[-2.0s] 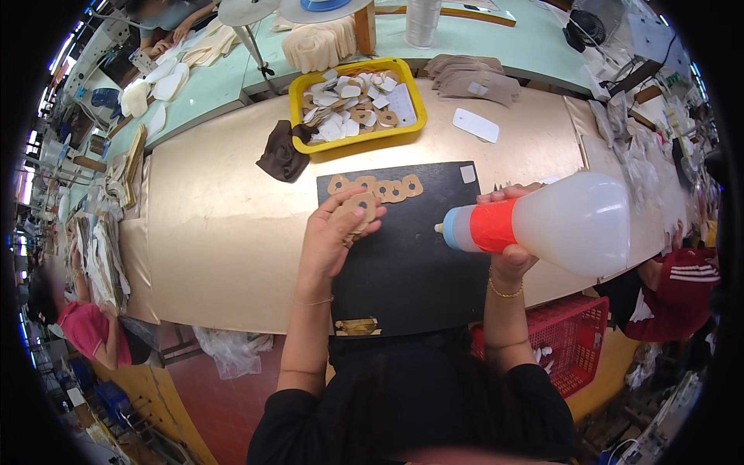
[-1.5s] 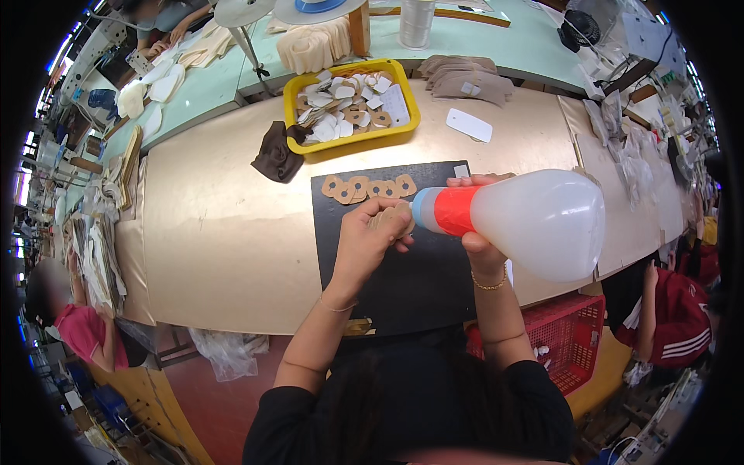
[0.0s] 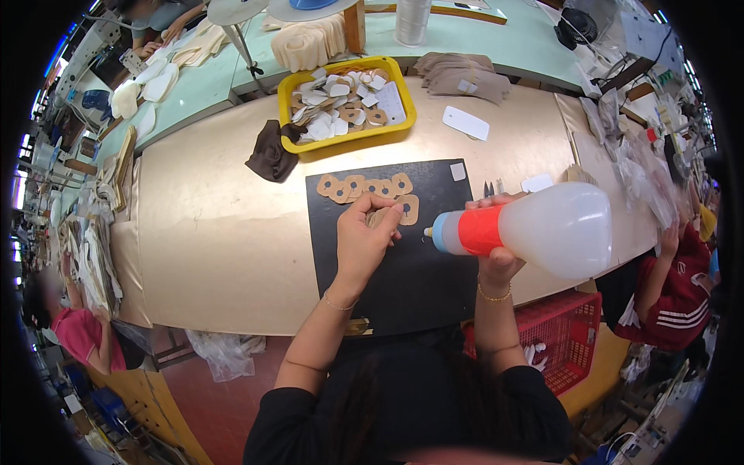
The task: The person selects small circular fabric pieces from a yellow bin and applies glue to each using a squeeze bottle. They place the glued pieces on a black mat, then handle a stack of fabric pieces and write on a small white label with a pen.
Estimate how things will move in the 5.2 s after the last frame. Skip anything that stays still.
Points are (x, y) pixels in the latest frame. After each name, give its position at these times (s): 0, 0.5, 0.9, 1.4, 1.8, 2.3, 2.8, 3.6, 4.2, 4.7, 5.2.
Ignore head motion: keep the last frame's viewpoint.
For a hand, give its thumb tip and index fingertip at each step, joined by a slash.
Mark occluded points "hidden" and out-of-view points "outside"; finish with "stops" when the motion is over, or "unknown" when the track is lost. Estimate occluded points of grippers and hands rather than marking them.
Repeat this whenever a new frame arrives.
glue squeeze bottle with red band: (525, 230) (513, 231) (528, 225) (537, 224) (531, 219) (515, 216) (517, 229) (544, 225) (538, 209) (534, 218) (555, 214)
small stack of tan fabric rings: (382, 216) (389, 220) (346, 201) (337, 199) (385, 214) (390, 225) (389, 218) (391, 205) (393, 195) (395, 202) (392, 210)
tan fabric ring: hidden hidden hidden hidden hidden hidden (412, 208) (421, 178) stops
left hand: (401, 206)/(397, 208) (411, 209)/(403, 213) (367, 191)/(363, 195) (338, 178)/(345, 173) (401, 209)/(401, 203) (413, 223)/(414, 219) (407, 210)/(409, 210) (420, 178)/(410, 175) (409, 194)/(405, 186) (417, 200)/(411, 194) (413, 211)/(406, 201)
right hand: (496, 271)/(496, 193) (470, 266)/(479, 193) (499, 260)/(499, 193) (510, 258)/(509, 191) (492, 260)/(500, 169) (472, 242)/(483, 170) (467, 265)/(482, 186) (514, 261)/(513, 190) (509, 236)/(515, 165) (487, 245)/(506, 166) (537, 244)/(529, 170)

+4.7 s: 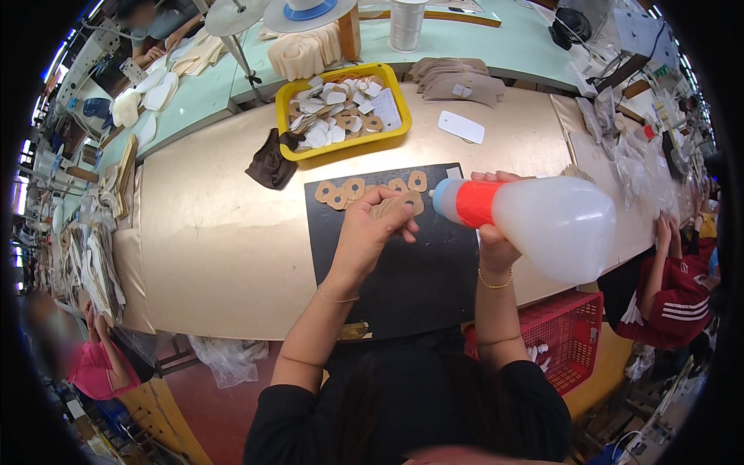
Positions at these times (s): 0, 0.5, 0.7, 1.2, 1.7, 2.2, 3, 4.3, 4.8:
glue squeeze bottle with red band: (527, 219) (548, 214) (548, 213) (525, 214) (534, 212) (533, 203) (528, 199) (519, 198) (512, 212)
left hand: (412, 205)/(407, 199) (409, 216)/(402, 206) (411, 214)/(405, 208) (419, 222)/(411, 215) (416, 224)/(405, 218) (419, 212)/(413, 209) (420, 216)/(414, 215) (406, 220)/(401, 210) (407, 218)/(400, 207)
right hand: (480, 247)/(499, 168) (529, 244)/(521, 172) (528, 243)/(522, 168) (475, 252)/(488, 172) (500, 238)/(510, 169) (496, 223)/(510, 171) (494, 216)/(510, 169) (479, 223)/(497, 167) (466, 240)/(485, 177)

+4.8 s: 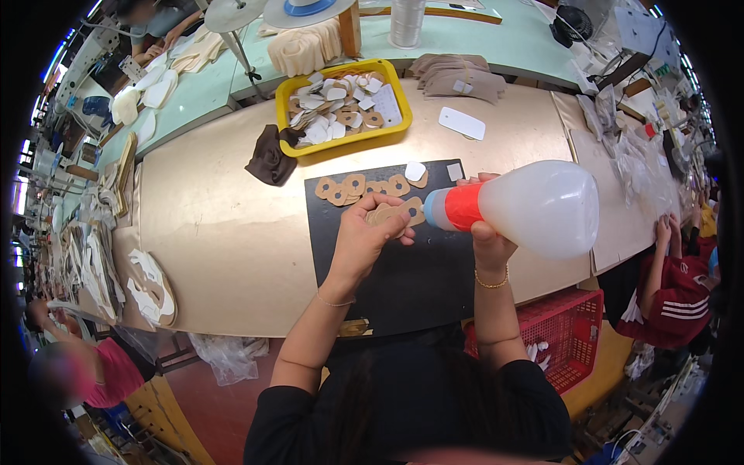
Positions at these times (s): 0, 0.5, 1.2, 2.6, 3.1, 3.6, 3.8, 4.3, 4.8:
glue squeeze bottle with red band: (514, 208) (545, 210) (541, 201) (537, 208) (517, 229) (527, 238) (517, 240) (540, 226) (539, 221)
small stack of tan fabric rings: (386, 215) (387, 216) (394, 215) (369, 208) (390, 212) (382, 209) (382, 210) (337, 198) (328, 196)
left hand: (407, 214)/(401, 203) (408, 218)/(404, 209) (413, 218)/(409, 216) (380, 203)/(380, 196) (414, 206)/(408, 204) (408, 198)/(399, 200) (410, 197)/(402, 202) (362, 185)/(358, 188) (345, 190)/(340, 190)
right hand: (467, 236)/(486, 173) (527, 237)/(526, 169) (519, 236)/(512, 158) (514, 239)/(519, 167) (464, 255)/(486, 177) (488, 269)/(500, 189) (464, 271)/(485, 191) (520, 257)/(511, 183) (517, 253)/(514, 184)

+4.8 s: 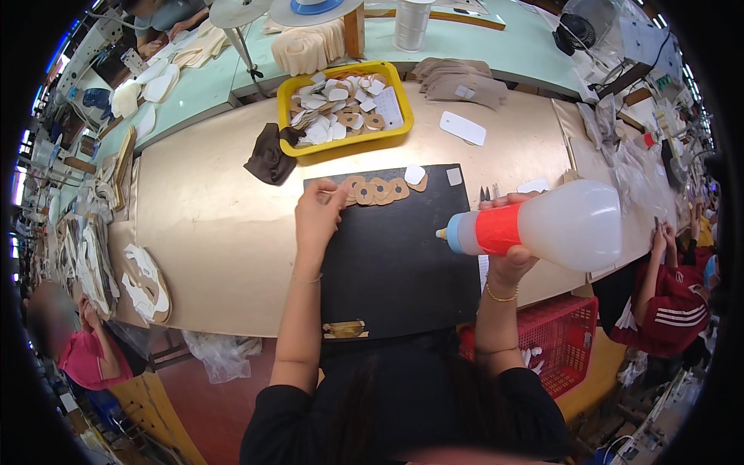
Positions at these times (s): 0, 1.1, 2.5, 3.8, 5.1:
glue squeeze bottle with red band: (538, 228) (516, 237) (549, 222) (518, 224) (539, 216)
small stack of tan fabric rings: (327, 196) (392, 230) (344, 209) (382, 228) hidden
left hand: (344, 191)/(339, 191) (412, 224)/(410, 221) (350, 197)/(352, 200) (409, 223)/(406, 217) (405, 212)/(399, 211)
right hand: (516, 259)/(514, 190) (465, 279)/(480, 186) (539, 253)/(525, 193) (474, 277)/(484, 177) (528, 254)/(509, 191)

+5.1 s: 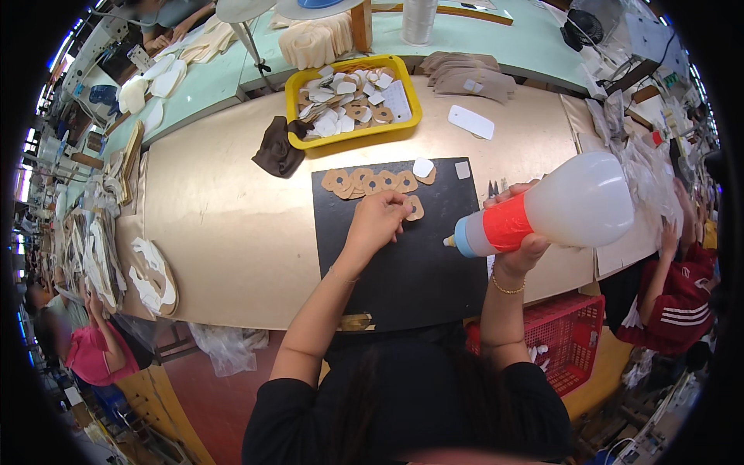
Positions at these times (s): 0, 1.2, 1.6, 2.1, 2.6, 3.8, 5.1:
glue squeeze bottle with red band: (548, 209) (538, 217) (545, 222) (521, 244) (543, 227) (531, 220) (542, 220)
small stack of tan fabric rings: hidden (404, 219) (406, 223) (409, 225) (390, 208) (401, 216) (336, 190)
tan fabric ring: hidden hidden hidden hidden hidden (422, 209) (365, 200)
left hand: (413, 205)/(407, 204) (425, 218)/(422, 201) (421, 210)/(419, 211) (421, 209)/(416, 217) (399, 193)/(392, 199) (420, 208)/(417, 201) (350, 193)/(346, 178)
right hand: (536, 247)/(517, 184) (494, 247)/(509, 166) (516, 257)/(522, 175) (455, 267)/(489, 195) (519, 259)/(523, 191) (485, 249)/(508, 167) (523, 250)/(518, 185)

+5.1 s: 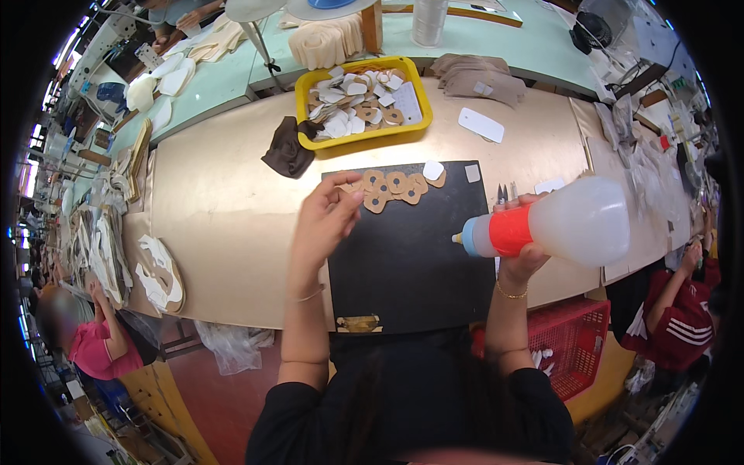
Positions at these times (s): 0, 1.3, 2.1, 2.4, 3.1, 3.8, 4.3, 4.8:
glue squeeze bottle with red band: (551, 226) (555, 224) (530, 240) (543, 244) (545, 232) (549, 236) (543, 236) (535, 228)
small stack of tan fabric rings: (346, 192) (405, 237) (407, 233) (410, 239) (409, 202) hidden hidden hidden
tan fabric ring: hidden hidden (428, 226) (431, 224) (435, 202) (441, 193) stops
left hand: (360, 195)/(356, 180) (413, 227)/(419, 209) (430, 219)/(429, 218) (429, 217)/(426, 216) (431, 197)/(425, 195) unknown
right hand: (532, 256)/(528, 190) (536, 251)/(531, 188) (484, 271)/(505, 189) (503, 274)/(519, 192) (518, 266)/(518, 199) (521, 272)/(513, 206) (497, 271)/(503, 205) (483, 260)/(506, 199)

